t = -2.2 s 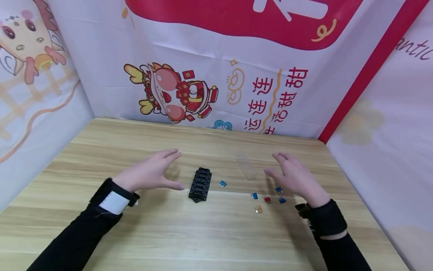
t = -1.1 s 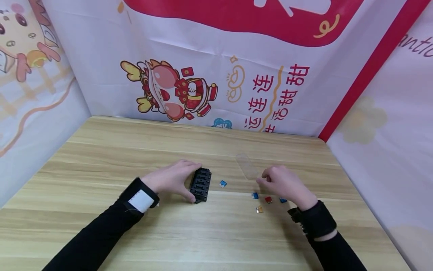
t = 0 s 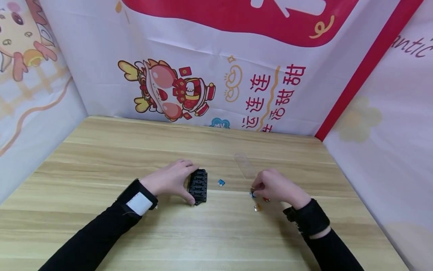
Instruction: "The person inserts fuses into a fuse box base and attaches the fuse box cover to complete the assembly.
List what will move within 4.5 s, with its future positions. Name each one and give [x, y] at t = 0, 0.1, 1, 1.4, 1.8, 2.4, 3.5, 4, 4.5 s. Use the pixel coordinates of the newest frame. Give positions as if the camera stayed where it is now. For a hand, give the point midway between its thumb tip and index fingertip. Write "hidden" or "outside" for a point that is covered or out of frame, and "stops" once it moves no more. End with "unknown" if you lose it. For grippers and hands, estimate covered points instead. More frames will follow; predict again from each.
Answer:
blue blade fuse: [252, 194] [252, 194] [253, 194] [252, 193] [252, 193] [252, 193] [252, 194] [252, 190] [252, 185]

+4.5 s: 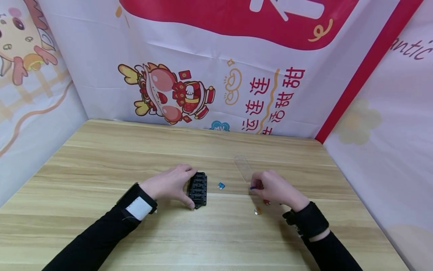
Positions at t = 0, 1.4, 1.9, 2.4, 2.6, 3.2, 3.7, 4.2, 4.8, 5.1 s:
blue blade fuse: [252, 188] [249, 185] [245, 185] [235, 177] [228, 174] [210, 170] [203, 170] [201, 172] stops
right hand: [249, 190] [246, 187] [242, 187] [231, 180] [225, 176] [207, 171] [200, 171] [198, 171] stops

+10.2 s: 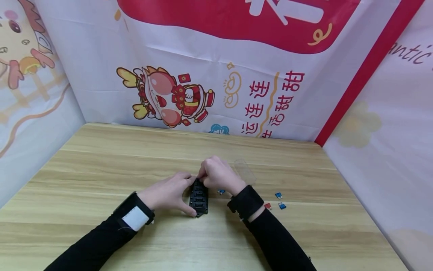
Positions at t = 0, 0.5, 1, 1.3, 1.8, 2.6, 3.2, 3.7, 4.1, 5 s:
right hand: [197, 178] [197, 178] [197, 179] [196, 179] [196, 179] [222, 167] [231, 175] [229, 180] [225, 183] [224, 187]

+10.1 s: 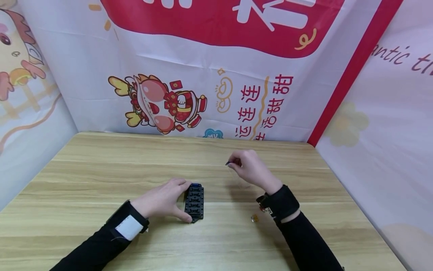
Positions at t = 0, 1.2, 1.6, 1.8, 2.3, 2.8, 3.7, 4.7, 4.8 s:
blue blade fuse: hidden [230, 163] [226, 168] [222, 169] [217, 173] [214, 175] [203, 183] [195, 186] [195, 186]

